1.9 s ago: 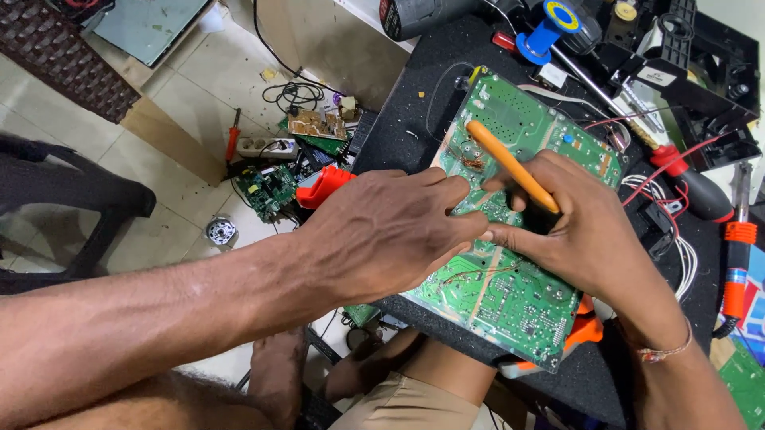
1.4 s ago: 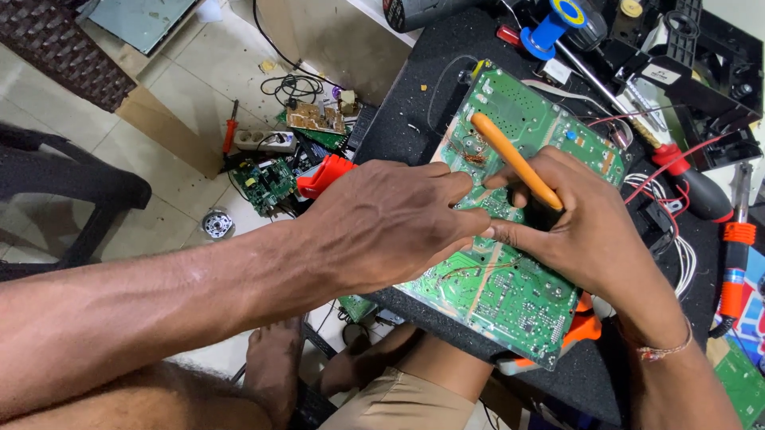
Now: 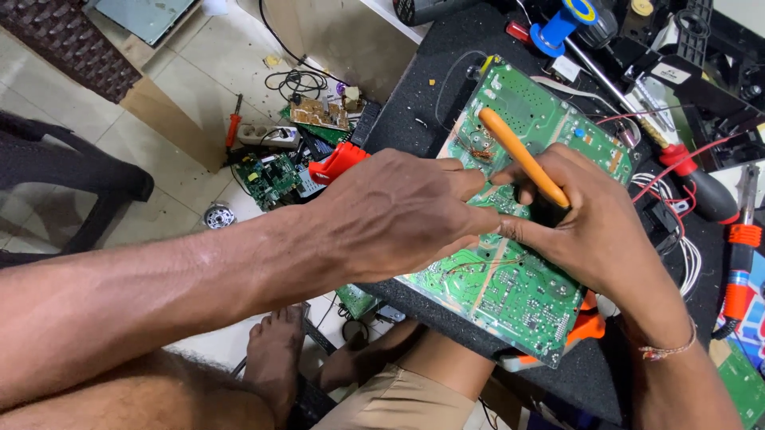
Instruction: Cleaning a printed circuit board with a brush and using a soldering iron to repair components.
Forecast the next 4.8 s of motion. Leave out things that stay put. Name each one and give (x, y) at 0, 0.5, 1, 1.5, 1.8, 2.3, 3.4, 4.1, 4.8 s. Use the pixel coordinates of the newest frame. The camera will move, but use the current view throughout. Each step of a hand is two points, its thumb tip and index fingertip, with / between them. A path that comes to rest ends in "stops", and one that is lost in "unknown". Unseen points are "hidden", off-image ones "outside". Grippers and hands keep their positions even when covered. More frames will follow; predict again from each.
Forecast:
left hand: (467, 232)/(478, 222) (471, 227)/(481, 222) (466, 236)/(492, 225) (471, 222)/(481, 221) (478, 228)/(500, 220) (468, 231)/(483, 226) stops

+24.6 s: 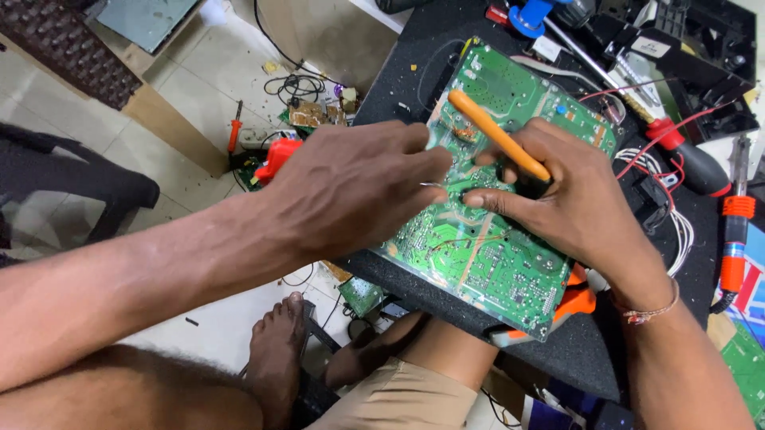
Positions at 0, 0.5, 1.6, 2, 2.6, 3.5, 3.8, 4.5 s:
paintbrush with orange handle: (522, 159) (575, 142) (587, 160) (554, 169) (607, 129) (736, 105) (738, 111) (580, 215)
red utility knife: (280, 158) (279, 196) (201, 249) (213, 252) (258, 220) (386, 205) (380, 206) (494, 190)
left hand: (437, 189)/(417, 178) (327, 192)/(306, 182) (242, 246)/(224, 245) (250, 252)/(237, 248) (318, 246)/(293, 214) (513, 242)/(499, 210) (494, 223)/(487, 215) (472, 210)/(463, 201)
right hand: (467, 206)/(483, 167) (572, 121)/(539, 158) (569, 145)/(568, 174) (516, 178)/(514, 174) (614, 122)/(601, 121) outside/(741, 83) outside/(743, 88) (594, 235)/(576, 229)

